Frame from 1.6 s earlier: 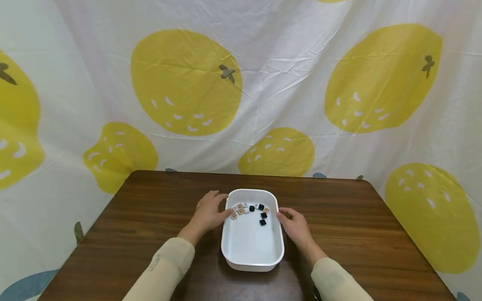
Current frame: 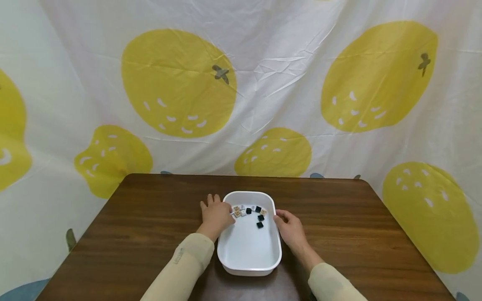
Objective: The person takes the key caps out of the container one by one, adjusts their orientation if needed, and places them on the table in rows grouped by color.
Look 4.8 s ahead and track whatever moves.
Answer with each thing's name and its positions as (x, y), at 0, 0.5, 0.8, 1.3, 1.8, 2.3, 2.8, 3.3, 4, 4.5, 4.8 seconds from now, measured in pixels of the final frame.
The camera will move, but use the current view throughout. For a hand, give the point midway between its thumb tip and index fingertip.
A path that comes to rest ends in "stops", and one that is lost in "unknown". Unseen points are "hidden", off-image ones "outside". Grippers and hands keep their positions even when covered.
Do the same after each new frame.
peach key cap: (231, 218) (231, 218) (232, 218) (232, 218) (237, 217) (244, 225) (248, 231) stops
left hand: (235, 213) (233, 213) (232, 212) (234, 213) (240, 214) (247, 224) (252, 227) stops

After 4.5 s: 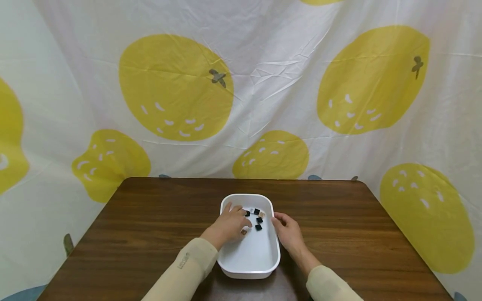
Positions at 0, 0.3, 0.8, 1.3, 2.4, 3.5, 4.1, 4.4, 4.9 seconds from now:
peach key cap: (245, 231) (245, 231) (246, 230) (247, 215) (235, 207) (193, 222) (189, 226) stops
left hand: (250, 228) (250, 229) (251, 228) (252, 213) (239, 205) (198, 218) stops

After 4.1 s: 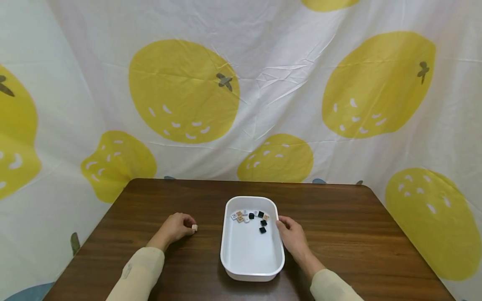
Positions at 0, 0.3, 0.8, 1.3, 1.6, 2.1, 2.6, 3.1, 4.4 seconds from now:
left hand: (200, 224) (201, 222) (201, 222) (201, 222) (205, 214) (230, 202) (248, 206) (247, 209) (244, 217)

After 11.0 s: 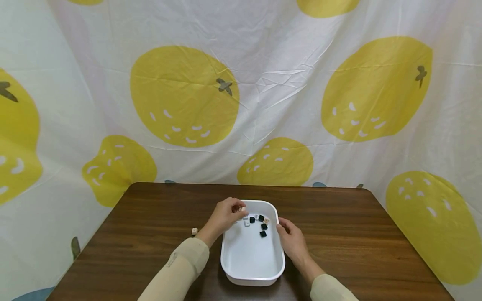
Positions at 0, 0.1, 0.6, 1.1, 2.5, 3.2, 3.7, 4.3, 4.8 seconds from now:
peach key cap: (243, 209) (243, 208) (241, 207) (236, 206) (180, 227) (181, 230) stops
left hand: (249, 207) (249, 206) (248, 206) (243, 205) (190, 225) stops

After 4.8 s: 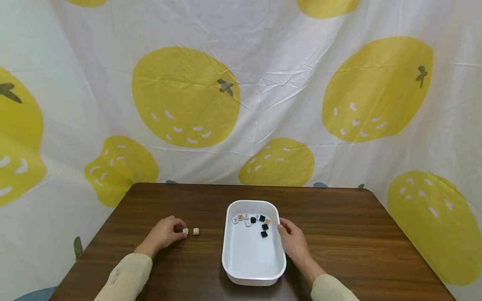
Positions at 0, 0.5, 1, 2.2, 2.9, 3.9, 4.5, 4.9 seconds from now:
peach key cap: (267, 221) (267, 221) (267, 221) (267, 221) (264, 224) (259, 224) (259, 227) (258, 228)
left hand: (192, 227) (199, 215) (249, 206) (268, 216) (266, 220) (260, 221) stops

